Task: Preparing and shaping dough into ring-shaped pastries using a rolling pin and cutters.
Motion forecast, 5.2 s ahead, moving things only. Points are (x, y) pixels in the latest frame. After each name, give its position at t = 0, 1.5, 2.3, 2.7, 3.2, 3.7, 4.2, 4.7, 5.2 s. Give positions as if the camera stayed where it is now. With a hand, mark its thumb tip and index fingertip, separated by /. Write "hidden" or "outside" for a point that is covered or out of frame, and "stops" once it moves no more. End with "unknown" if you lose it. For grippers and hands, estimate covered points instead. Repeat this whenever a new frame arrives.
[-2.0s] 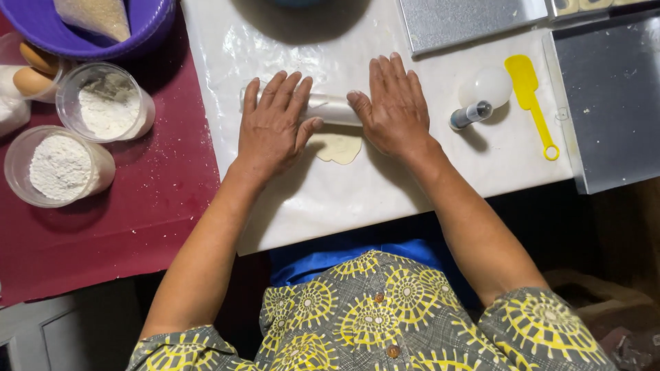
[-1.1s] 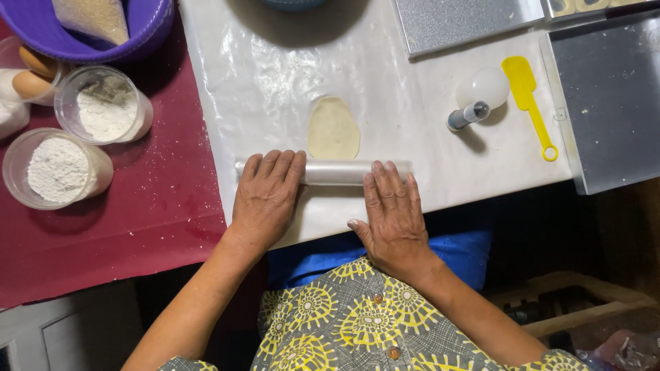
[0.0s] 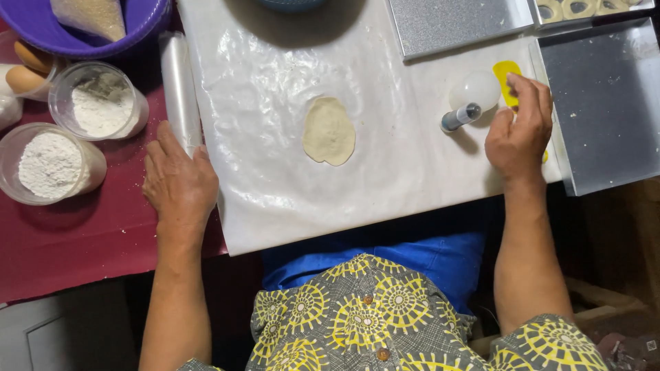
translucent white cup cutter: (476, 93) (328, 129) (334, 128) (334, 128) (334, 128) (330, 131) stops
small grey tube cutter: (461, 116) (461, 116) (461, 116) (481, 98) stops
left hand: (202, 153)/(162, 124) (277, 121)/(258, 94) (281, 121)/(263, 94) (280, 121)/(262, 93) (281, 120)/(261, 92) (280, 119)/(261, 91) stops
right hand: (510, 109)/(510, 81) (335, 157)/(312, 105) (460, 119)/(495, 74) (464, 101)/(483, 90) (389, 132)/(394, 97) (343, 156)/(302, 117) (338, 160)/(312, 114) (323, 157)/(327, 110) (341, 150)/(303, 136)

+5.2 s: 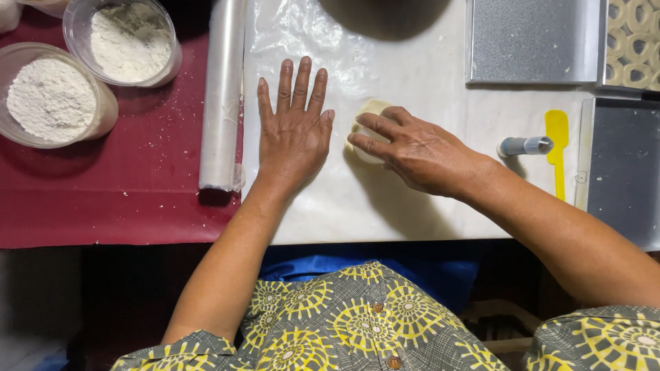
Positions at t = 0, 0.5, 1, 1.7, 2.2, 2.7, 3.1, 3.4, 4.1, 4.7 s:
translucent white cup cutter: (373, 139) (372, 141) (373, 141) (371, 141) (374, 140) (397, 139) (459, 189) (458, 197) stops
small grey tube cutter: (527, 146) (527, 146) (527, 146) (527, 146) (527, 146) (527, 146) (527, 146) (527, 146) (519, 123) (386, 134)
right hand: (388, 161)/(354, 136) (377, 171)/(368, 118) (405, 157)/(362, 131) (398, 159)/(359, 127) (381, 170)/(373, 116) (421, 153)/(379, 130) (457, 213)/(456, 166) (510, 180)/(531, 148) (522, 130)/(537, 112) (389, 144)/(388, 119)

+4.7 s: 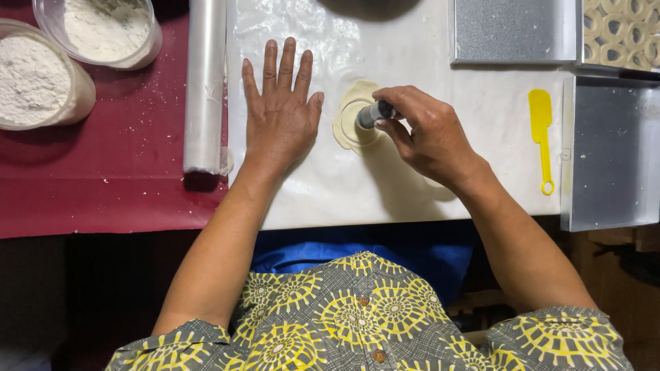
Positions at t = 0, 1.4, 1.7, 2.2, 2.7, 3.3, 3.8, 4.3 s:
small grey tube cutter: (374, 113) (370, 122) (369, 122) (369, 123) (370, 118) (368, 123) (442, 111) (498, 118)
left hand: (320, 96)/(307, 52) (323, 98)/(309, 53) (324, 99)/(310, 53) (324, 98)/(310, 53) (323, 98)/(310, 54) (324, 98)/(311, 55) (318, 93)/(314, 56) (352, 92)/(355, 80)
right hand: (378, 123)/(376, 97) (377, 128)/(376, 110) (378, 128)/(379, 111) (377, 128)/(383, 116) (370, 130)/(386, 113) (374, 126)/(379, 116) (446, 121)/(445, 99) (505, 128)/(505, 104)

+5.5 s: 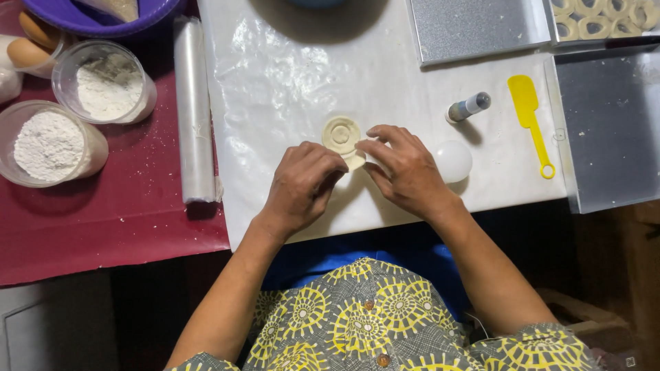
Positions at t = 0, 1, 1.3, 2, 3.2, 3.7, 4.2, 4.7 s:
dough trimmings: (352, 162) (322, 169) (286, 149) (249, 138) hidden hidden (250, 153) (250, 153)
left hand: (338, 174)/(342, 166) (327, 184)/(317, 145) (286, 163)/(293, 141) (263, 149)/(267, 133) (257, 145)/(264, 130) (269, 149)/(267, 115) (327, 128)/(326, 109) (334, 129)/(332, 123)
right hand: (368, 167)/(362, 148) (337, 175)/(327, 166) (349, 155)/(343, 147) (335, 135)/(337, 131) (270, 148)/(269, 142) (319, 132)/(313, 128) (355, 130)/(352, 119) (350, 128)/(352, 123)

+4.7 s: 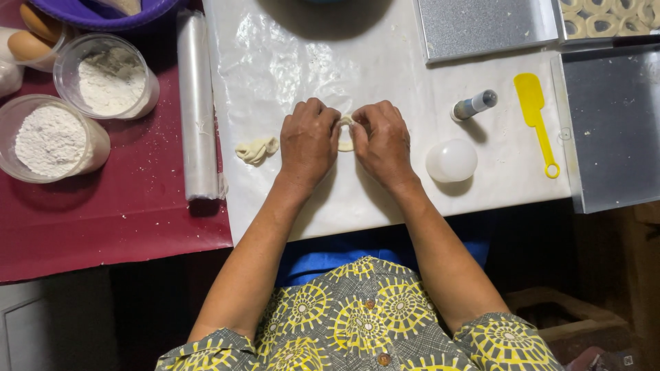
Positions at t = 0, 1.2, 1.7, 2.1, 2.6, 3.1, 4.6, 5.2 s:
flat pastry dough piece: (346, 133) (348, 135) (345, 133) (348, 129) (371, 105) (417, 82) outside outside
left hand: (339, 125)/(336, 120) (337, 128)/(336, 121) (334, 126)/(335, 119) (334, 119)/(335, 111) (353, 97)/(355, 95) (393, 73)/(397, 69) (386, 64)/(385, 42) (387, 70)/(384, 45)
right hand: (355, 124)/(357, 119) (362, 138)/(364, 135) (356, 144)/(354, 139) (359, 132)/(355, 125) (384, 100)/(383, 92) (432, 75)/(428, 66) outside outside

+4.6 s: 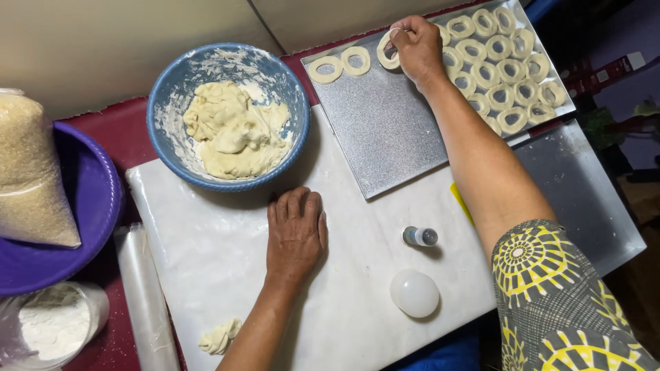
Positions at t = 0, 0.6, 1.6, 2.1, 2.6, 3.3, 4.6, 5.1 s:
right hand: (394, 31)/(391, 30) (386, 32)/(384, 32) (389, 37)/(387, 35) (391, 36)/(388, 34) (387, 39)/(387, 36) (391, 41)/(392, 42) (422, 37)/(410, 28) (401, 182)/(392, 171)

